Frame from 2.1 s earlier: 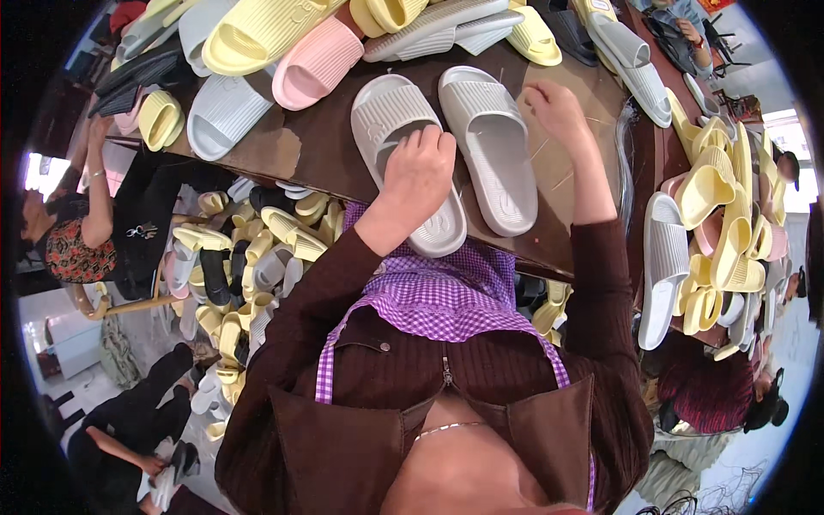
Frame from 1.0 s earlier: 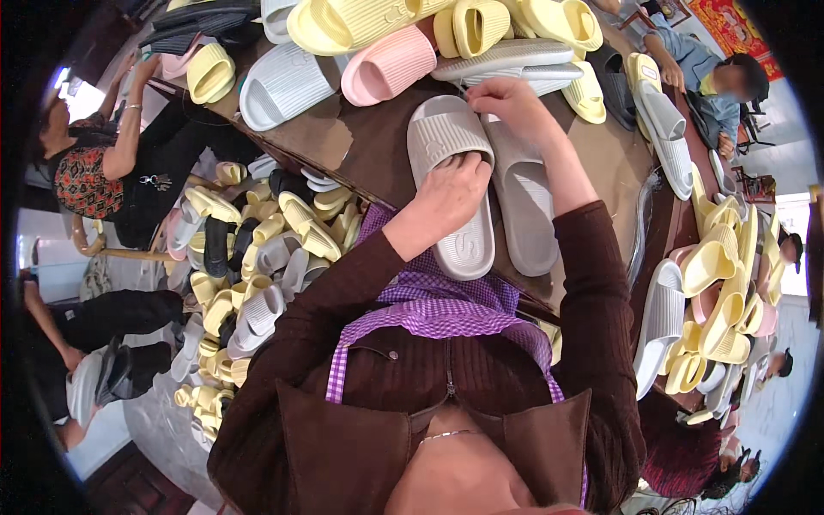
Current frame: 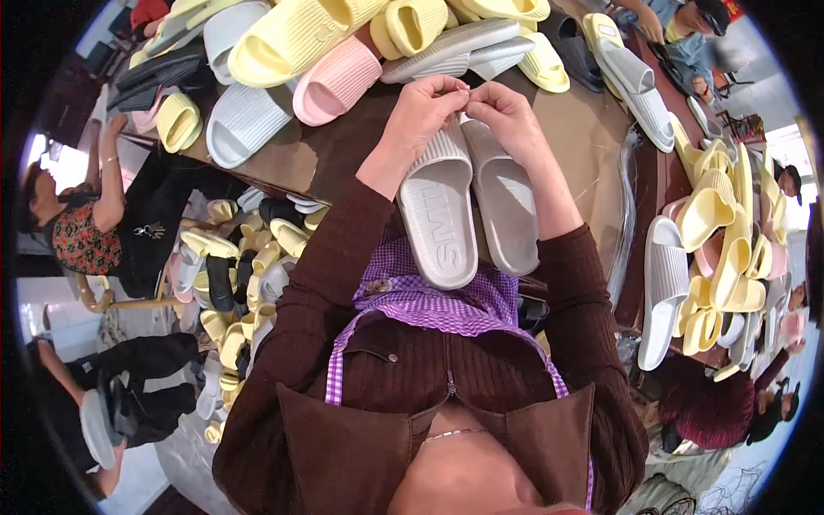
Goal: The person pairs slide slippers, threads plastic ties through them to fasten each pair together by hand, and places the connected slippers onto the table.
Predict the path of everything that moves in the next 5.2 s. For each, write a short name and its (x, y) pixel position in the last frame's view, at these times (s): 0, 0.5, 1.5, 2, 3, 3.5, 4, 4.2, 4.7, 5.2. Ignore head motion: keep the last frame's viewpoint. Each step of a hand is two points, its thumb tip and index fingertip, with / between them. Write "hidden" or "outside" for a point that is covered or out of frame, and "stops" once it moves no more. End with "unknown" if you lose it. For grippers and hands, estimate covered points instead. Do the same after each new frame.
light gray ribbed slide slipper: (435, 191) (435, 191) (435, 191) (435, 191) (441, 195) (452, 145) (447, 134) (460, 127) (704, 97) hidden
light gray ribbed slide slipper: (503, 188) (503, 188) (503, 188) (503, 188) (508, 181) (529, 168) (529, 151) (544, 150) (748, 176) hidden
thin clear plastic tie: (467, 93) (470, 100) (473, 109) (473, 108) hidden hidden hidden hidden hidden hidden
left hand: (466, 93)/(470, 92) (460, 93)/(464, 96) (469, 104)/(473, 105) (469, 108)/(472, 109) (405, 216)/(397, 190) (450, 196)/(444, 174) (465, 183)/(456, 160) (479, 177)/(471, 154) (481, 198)/(489, 191) (433, 164)/outside
right hand: (469, 105)/(467, 104) (482, 107)/(477, 105) (482, 112)/(482, 112) (480, 112)/(479, 112) (525, 254)/(546, 230) (545, 239)/(549, 213) (531, 216)/(527, 204) (534, 214)/(535, 200) (728, 189)/(722, 181) (708, 213)/(695, 199)

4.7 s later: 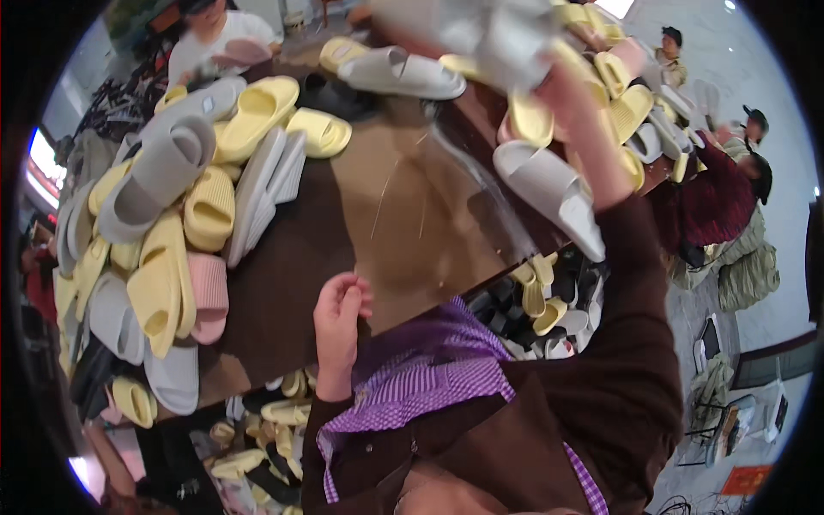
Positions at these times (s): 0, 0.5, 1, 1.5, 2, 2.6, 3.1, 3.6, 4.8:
gray ribbed slide slipper: (254, 193) (254, 193) (254, 193) (254, 193) (254, 193) (254, 193) (256, 199) (304, 157) (298, 293)
gray ribbed slide slipper: (283, 178) (283, 178) (283, 178) (283, 178) (283, 178) (283, 178) (291, 184) (365, 130) (367, 251)
left hand: (347, 289)/(349, 277) (196, 429)/(119, 231) unknown
right hand: (513, 64)/(505, 63) (500, 113)/(481, 115) (401, 238)/(394, 242) (337, 257)/(331, 258) (331, 250)/(326, 254) (313, 161)/(310, 153) (309, 172)/(308, 164) (408, 104)/(397, 109) (332, 203)/(325, 197)

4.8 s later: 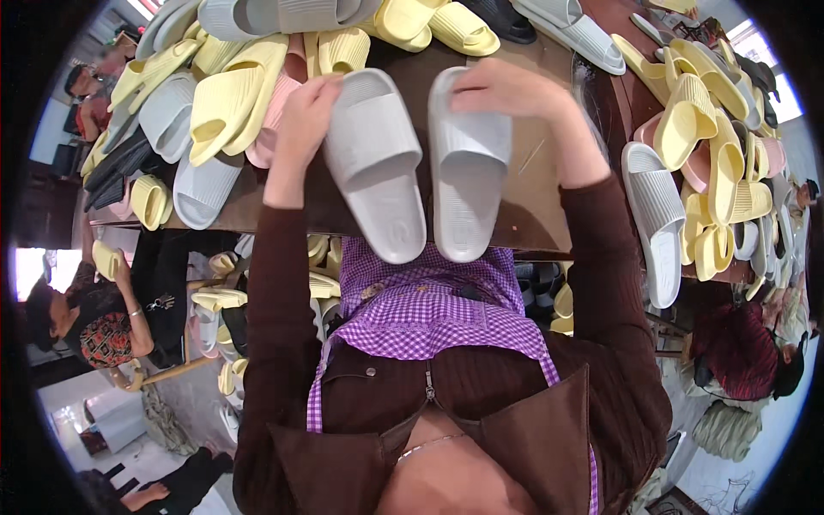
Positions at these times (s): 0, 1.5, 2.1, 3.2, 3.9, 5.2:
thin clear plastic tie: (523, 99) (523, 99) (523, 99) hidden hidden (435, 50)
left hand: (335, 84)/(337, 80) (386, 152)/(382, 130) (384, 160)/(380, 138) (516, 99)/(498, 89) (507, 98)/(501, 98) (399, 68)/(409, 57)
right hand: (464, 97)/(458, 88) (574, 87)/(570, 79) (558, 95)/(559, 91) (589, 80)/(586, 77) (587, 93)/(586, 88) (575, 102)/(572, 96)

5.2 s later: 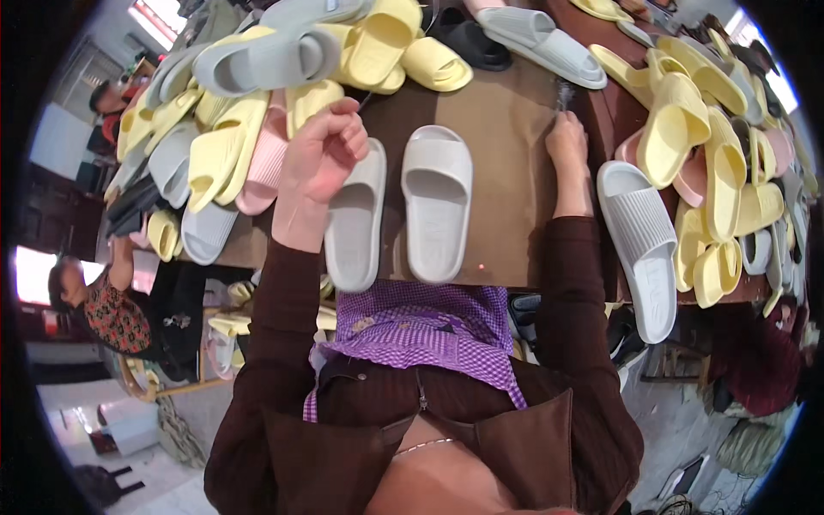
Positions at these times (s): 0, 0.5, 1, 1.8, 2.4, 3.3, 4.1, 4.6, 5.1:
thin clear plastic tie: (366, 100) (376, 158) (387, 218) (383, 282) (396, 203) (388, 197) (393, 194) (378, 131) (391, 106)
thin clear plastic tie: hidden hidden (509, 213) (435, 200) (457, 138) (377, 119) (389, 113) (390, 101) (401, 99)
left hand: (345, 119)/(354, 108) (347, 213)/(361, 203) (397, 218)/(404, 212) (372, 288)/(361, 290) (390, 218)/(381, 224) (376, 203)/(376, 193) (374, 195)/(376, 186) (371, 194)/(370, 187) (402, 119)/(404, 112)
right hand: (560, 124)/(558, 119) (532, 93)/(530, 75) (429, 227)/(419, 216) (468, 223)/(486, 232) (470, 163)/(493, 173) (398, 119)/(391, 112) (410, 114)/(408, 111) (406, 103)/(404, 100) (405, 107)/(404, 102)

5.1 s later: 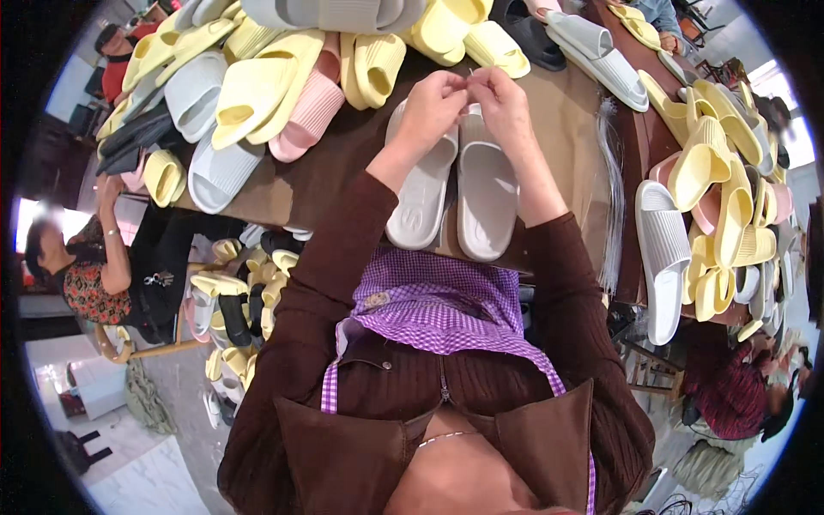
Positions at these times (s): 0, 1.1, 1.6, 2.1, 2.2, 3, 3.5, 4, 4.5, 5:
thin clear plastic tie: (467, 80) (461, 98) (466, 101) (464, 102) (464, 102) (467, 106) (466, 94) hidden hidden hidden
thin clear plastic tie: (471, 75) (467, 99) (470, 102) (469, 103) (468, 103) (471, 107) (474, 97) hidden hidden hidden
left hand: (472, 95)/(471, 88) (456, 97)/(458, 97) (460, 98)/(464, 101) (457, 98)/(464, 103) (456, 98)/(463, 104) (463, 106)/(467, 110) (458, 100)/(463, 96) (389, 114)/(387, 96) (341, 156)/(329, 77) unknown
right hand: (473, 84)/(471, 79) (476, 109)/(478, 107) (475, 110)/(479, 107) (475, 110)/(476, 107) (477, 110)/(477, 105) (475, 113)/(475, 107) (485, 102)/(483, 95) (505, 98)/(503, 89) (497, 125)/(487, 103) unknown

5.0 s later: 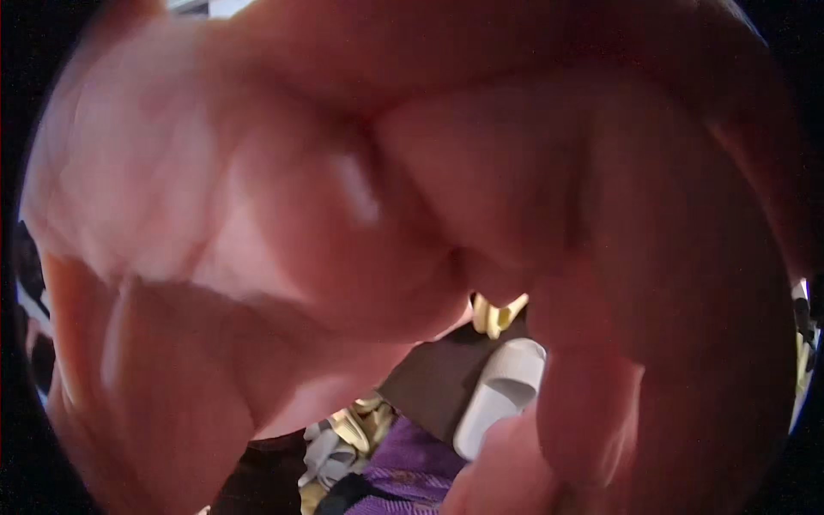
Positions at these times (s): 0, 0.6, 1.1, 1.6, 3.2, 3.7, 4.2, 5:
left hand: (428, 217)/(418, 118) (177, 322)/(136, 181) (142, 490)/(65, 383) (158, 443)/(101, 361) (298, 430)/(286, 393) (404, 314)/(392, 272) (435, 343)/(432, 308) (421, 409)/(421, 391)

